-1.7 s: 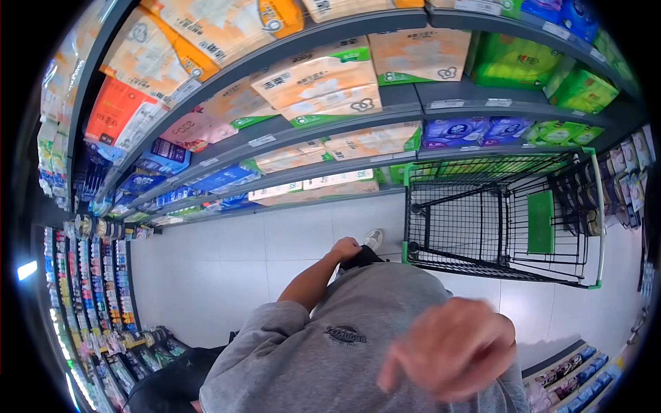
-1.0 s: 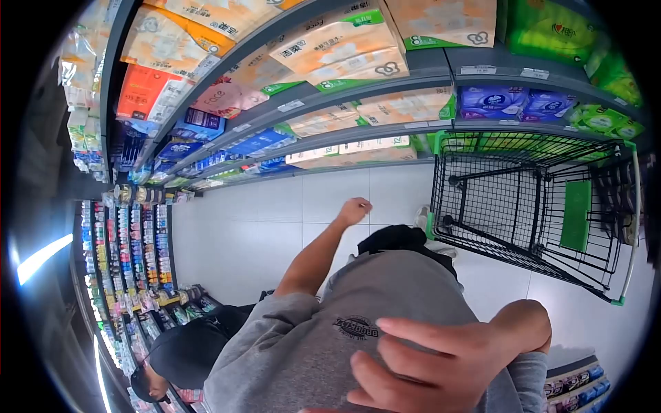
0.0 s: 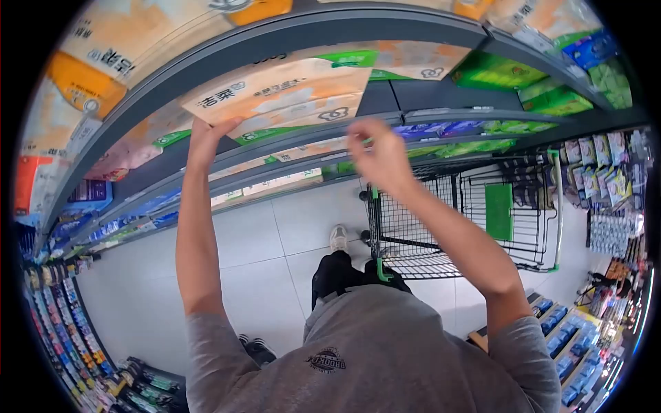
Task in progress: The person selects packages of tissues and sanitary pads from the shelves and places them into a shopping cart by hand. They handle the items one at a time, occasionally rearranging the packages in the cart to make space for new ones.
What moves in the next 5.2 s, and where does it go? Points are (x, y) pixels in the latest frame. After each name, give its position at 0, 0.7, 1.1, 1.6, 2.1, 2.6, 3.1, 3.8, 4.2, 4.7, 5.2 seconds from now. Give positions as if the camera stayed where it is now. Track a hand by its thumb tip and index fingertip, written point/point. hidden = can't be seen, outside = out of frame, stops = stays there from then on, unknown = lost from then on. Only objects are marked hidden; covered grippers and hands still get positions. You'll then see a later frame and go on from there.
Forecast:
peach and green tissue pack: (281, 91) (292, 138) (448, 215) (458, 215) (451, 204) stops
peach and green tissue pack: (418, 60) (418, 60) (418, 60) (418, 60) (418, 60) (418, 60) (418, 60) (415, 59) (431, 62) (434, 98) (487, 202)
left hand: (237, 120)/(226, 101) (213, 182)/(193, 163) (398, 254)/(376, 219) (458, 225)/(443, 212) (434, 260)/(426, 255) (390, 223)/(383, 219) (384, 247)/(385, 242) (377, 44)/(355, 27) (393, 79)/(367, 50) (387, 123)/(370, 95) (468, 230)/(449, 189)
right hand: (348, 149)/(351, 130) (366, 129)/(372, 100) (491, 202)/(492, 184) (480, 219)/(477, 213) (457, 229)/(455, 228) (444, 238)/(442, 241) (413, 256)/(412, 256) (471, 51)/(472, 34) (476, 91)/(492, 70) (480, 109)/(478, 98) (513, 217)/(512, 205)

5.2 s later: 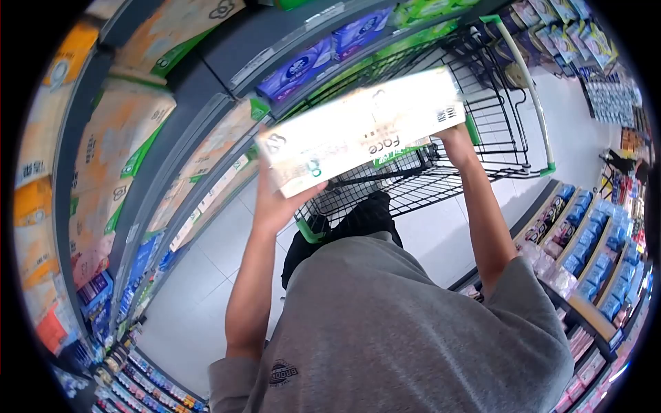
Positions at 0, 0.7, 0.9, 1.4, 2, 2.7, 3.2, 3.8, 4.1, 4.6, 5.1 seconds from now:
peach and green tissue pack: (362, 129) (422, 169) (420, 171) (423, 171) (438, 171) stops
peach and green tissue pack: (124, 129) (124, 129) (124, 129) (124, 129) (124, 129) (135, 130) (134, 133) (151, 150) (167, 174) (326, 142) (374, 122)
left hand: (324, 189)/(285, 147) (408, 189)/(394, 175) (409, 190)/(395, 177) (396, 198)/(389, 193) (233, 209)/(229, 201) (82, 187)/(76, 183) (84, 207)/(77, 204) (128, 214)/(117, 211) (135, 236)/(121, 232) (301, 166)/(282, 139) (423, 84)/(412, 74)
right hand: (431, 125)/(430, 107) (453, 171)/(451, 165) (456, 179)/(454, 168) (448, 171)/(452, 173) (313, 153)/(323, 154) (112, 129)/(115, 105) (108, 128)/(111, 109) (147, 140)/(140, 114) (171, 185)/(150, 129) (395, 168)/(382, 165) (440, 147)/(428, 150)

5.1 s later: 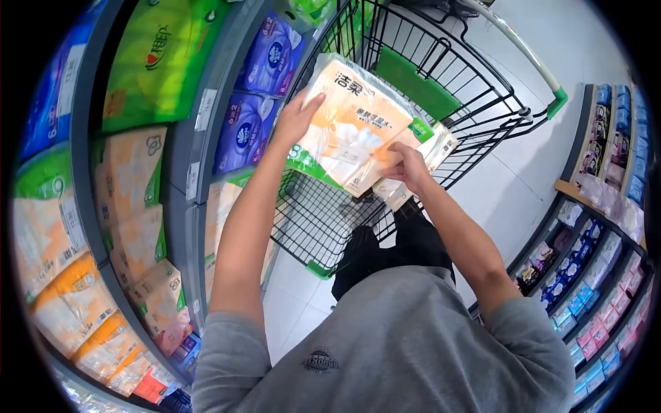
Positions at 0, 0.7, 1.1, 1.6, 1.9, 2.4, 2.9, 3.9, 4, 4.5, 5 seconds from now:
green-trimmed wire shopping cart: (393, 134) (393, 134) (374, 143) (357, 183) (344, 224) (327, 248) (324, 256) (288, 316) stops
peach and green tissue pack: (356, 126) (372, 131) stops
peach and green tissue pack: (158, 294) (158, 294) (158, 294) (158, 294) (158, 294) (158, 294) (158, 294) (158, 294) (169, 299) (168, 307) (184, 320)
left hand: (321, 99)/(314, 91) (345, 222)/(343, 228) (338, 268)/(338, 268) (347, 309)/(332, 298) (340, 325)/(323, 315) (323, 328)/(306, 316) (302, 317)/(294, 306) (170, 331)/(165, 331) (163, 334)/(159, 332) (173, 333)/(168, 332) (186, 326)/(184, 325)
right hand: (393, 146)/(388, 152) (402, 170)/(403, 164) (442, 188)/(450, 179) (422, 248)/(441, 226) (406, 277)/(421, 259) (384, 293)/(406, 280) (377, 302)/(398, 289) (177, 325)/(167, 306) (162, 319)/(151, 300) (165, 318)/(152, 302) (184, 334)/(167, 326)

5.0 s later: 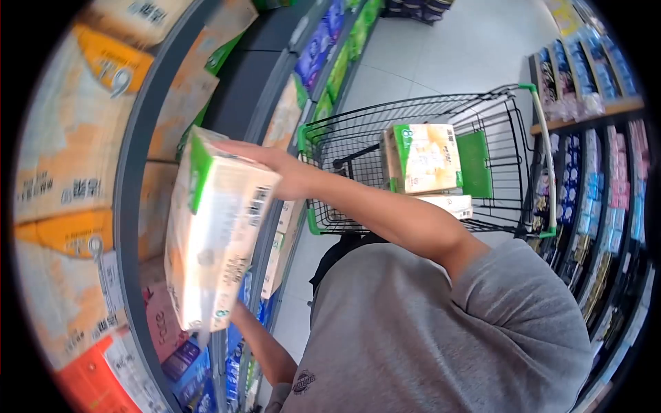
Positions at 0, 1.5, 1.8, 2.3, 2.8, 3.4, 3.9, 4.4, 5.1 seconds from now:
peach and green tissue pack: (215, 227) (453, 143) (452, 142) (440, 123) stops
peach and green tissue pack: (184, 114) (184, 114) (184, 114) (184, 114) (184, 114) (193, 125) (234, 107) (242, 104) (375, 123)
left hand: (200, 278)/(194, 281) (415, 197)/(400, 185) (421, 193)/(415, 183) (370, 207)/(367, 206) (325, 210)/(323, 206) (149, 149)/(139, 150) (202, 162)/(170, 164) (221, 166)/(175, 153) (378, 172)/(339, 140)
right hand: (239, 193)/(218, 146) (471, 177)/(466, 180) (469, 175)/(464, 178) (455, 169)/(452, 173) (411, 157)/(406, 160) (363, 157)/(360, 161) (279, 66)/(279, 74) (270, 33)/(253, 47) (404, 82)/(412, 91)

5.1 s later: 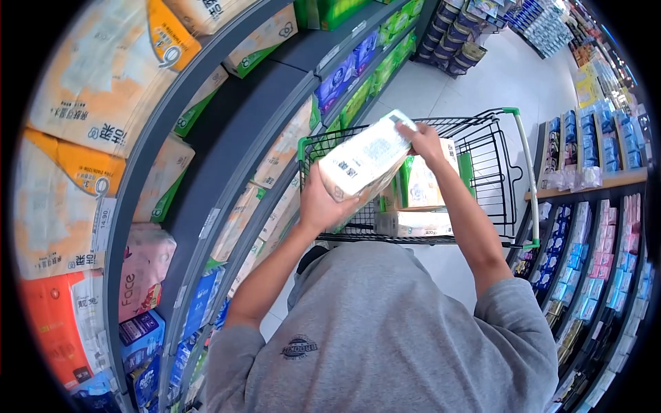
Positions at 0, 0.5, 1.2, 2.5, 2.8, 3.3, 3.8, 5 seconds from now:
peach and green tissue pack: (367, 157) (352, 182) (375, 183) (385, 174) stops
peach and green tissue pack: (163, 181) (163, 181) (163, 181) (163, 181) (163, 181) hidden hidden (319, 163)
left hand: (354, 197)/(327, 162) (354, 220)/(330, 198) (376, 234)/(364, 213) (326, 198)/(323, 192) (173, 204)/(161, 201) (124, 211)/(116, 209) (144, 243)/(130, 243) (305, 225)/(274, 196)
right hand: (398, 125)/(405, 134) (367, 152)/(382, 146) (398, 231)/(395, 217) (389, 211)/(388, 206) (334, 186)/(334, 181) (237, 180)/(237, 176) (193, 172)/(199, 141) (394, 152)/(384, 151)

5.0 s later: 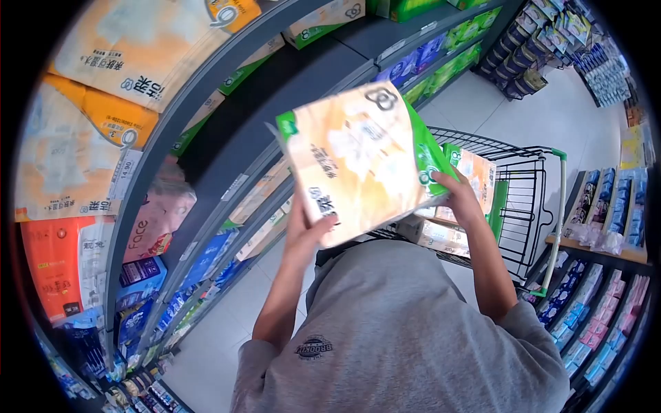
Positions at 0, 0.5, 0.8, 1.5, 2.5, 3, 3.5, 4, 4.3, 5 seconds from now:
peach and green tissue pack: (362, 160) (398, 193) (396, 180) (398, 172) (389, 198) stops
peach and orange tissue pack: (81, 150) (81, 150) (81, 150) (81, 150) (81, 150) (81, 150) (64, 152) (49, 164) (42, 172) (51, 178)
left hand: (332, 219)/(308, 180) (369, 211)/(384, 203) (380, 205)/(391, 203) (388, 213)/(387, 206) (329, 213)/(323, 201) (89, 239)/(68, 241) (51, 216)/(35, 217) (62, 231)/(44, 227) (60, 237)/(42, 240) (66, 232)/(50, 233)
right hand: (440, 170)/(430, 163) (413, 148)/(422, 159) (394, 160)/(405, 146) (422, 222)/(423, 218) (474, 214)/(473, 216) (251, 142)/(239, 104) (68, 160)/(65, 91) (83, 158)/(76, 97) (76, 187)/(66, 135) (82, 175)/(83, 114)

